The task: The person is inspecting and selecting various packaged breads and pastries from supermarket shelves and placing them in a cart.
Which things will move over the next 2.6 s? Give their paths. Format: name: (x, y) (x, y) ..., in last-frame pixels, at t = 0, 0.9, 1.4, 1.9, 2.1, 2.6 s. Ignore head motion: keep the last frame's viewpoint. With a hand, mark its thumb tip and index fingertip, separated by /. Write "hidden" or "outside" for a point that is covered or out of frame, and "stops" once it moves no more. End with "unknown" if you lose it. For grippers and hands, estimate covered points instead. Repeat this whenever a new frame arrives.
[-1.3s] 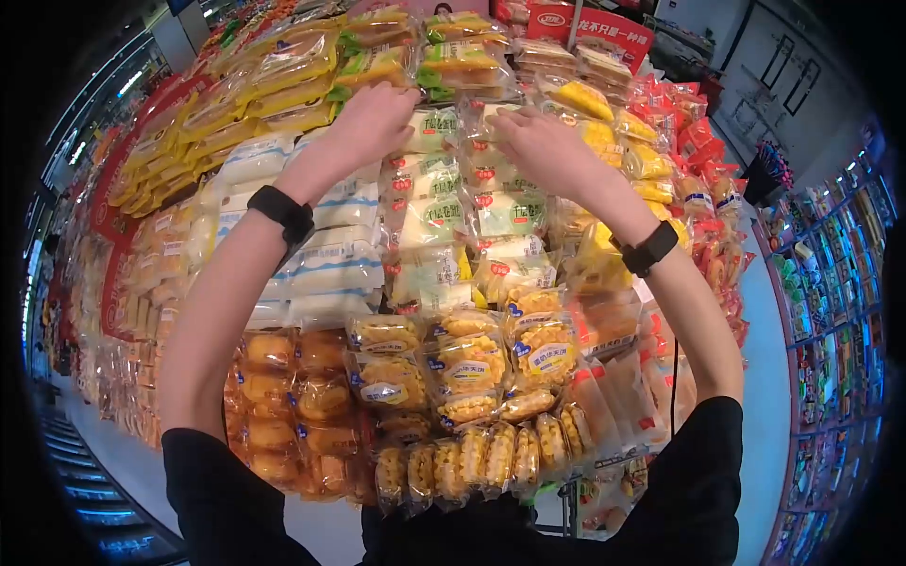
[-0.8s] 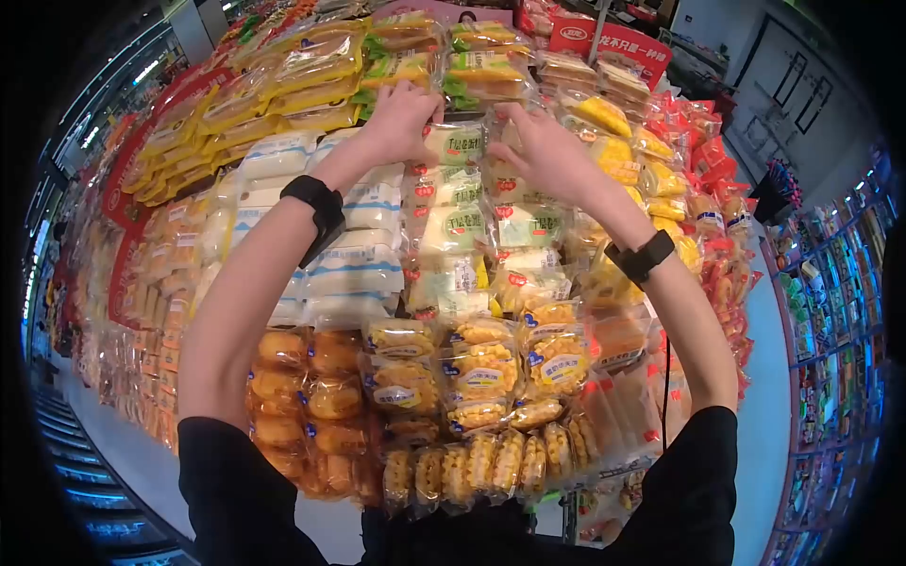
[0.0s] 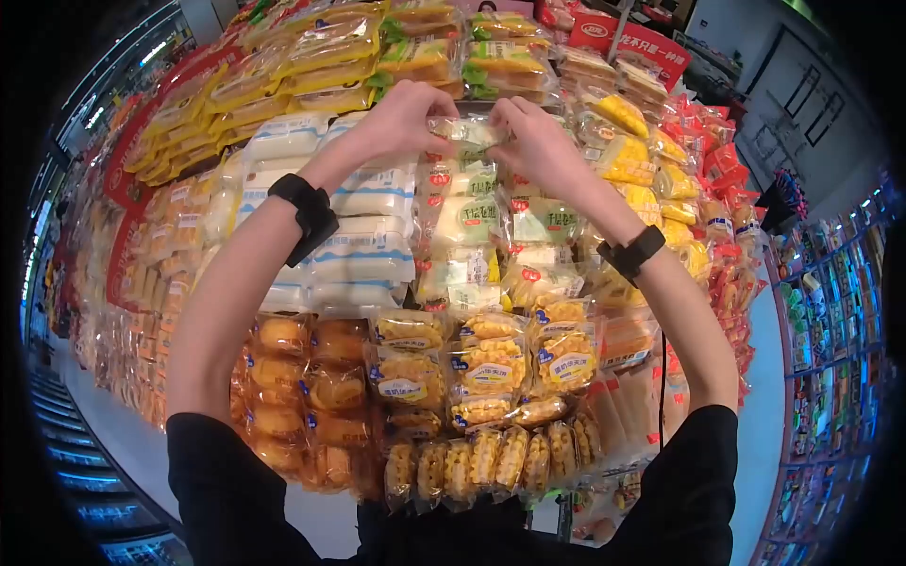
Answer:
left hand: (451, 148)/(450, 119) (470, 134)/(480, 112) (475, 135)/(480, 118) (466, 249)/(468, 159) (487, 243)/(485, 171) (316, 559)/(333, 560)
right hand: (495, 149)/(501, 122) (544, 142)/(547, 111) (554, 132)/(554, 118) (537, 235)/(533, 161) (537, 234)/(539, 164) (570, 546)/(591, 518)

